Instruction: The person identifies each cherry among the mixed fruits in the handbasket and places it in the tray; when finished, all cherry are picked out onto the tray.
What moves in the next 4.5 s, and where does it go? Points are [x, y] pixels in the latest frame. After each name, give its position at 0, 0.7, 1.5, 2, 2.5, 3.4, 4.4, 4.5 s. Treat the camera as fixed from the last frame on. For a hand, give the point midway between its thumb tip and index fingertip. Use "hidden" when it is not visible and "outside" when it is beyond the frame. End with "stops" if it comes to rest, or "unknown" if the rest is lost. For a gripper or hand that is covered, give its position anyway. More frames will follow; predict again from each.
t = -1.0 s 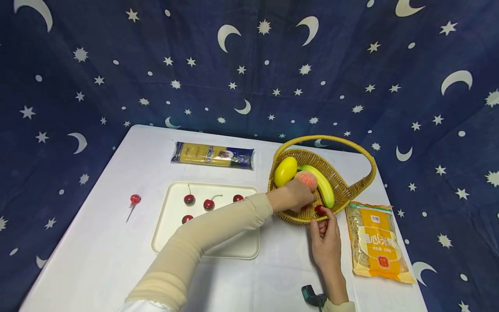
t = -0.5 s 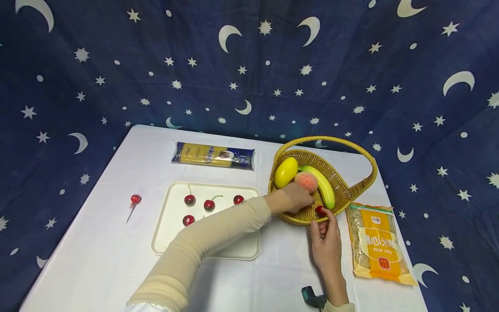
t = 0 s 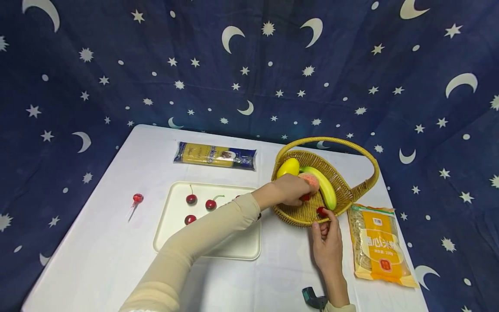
red cherry with stem: [305, 198] [297, 185] [240, 187] [209, 204] [211, 217] [214, 228] [214, 226] hidden
left hand: [307, 201] [300, 189] [245, 191] [215, 206] [215, 220] [215, 230] [225, 222] [231, 218]

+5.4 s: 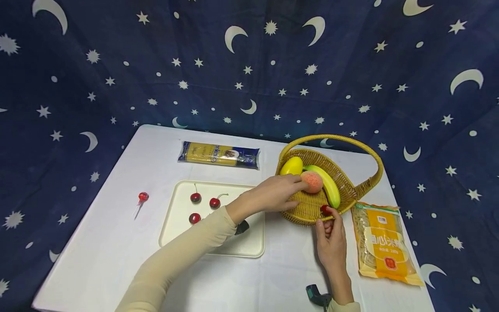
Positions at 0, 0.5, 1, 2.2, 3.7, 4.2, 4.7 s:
red cherry with stem: [325, 210] [325, 210] hidden [321, 201] [253, 195] [244, 208] [243, 216]
left hand: [306, 197] [327, 206] [331, 212] [326, 203] [259, 198] [250, 210] [249, 219]

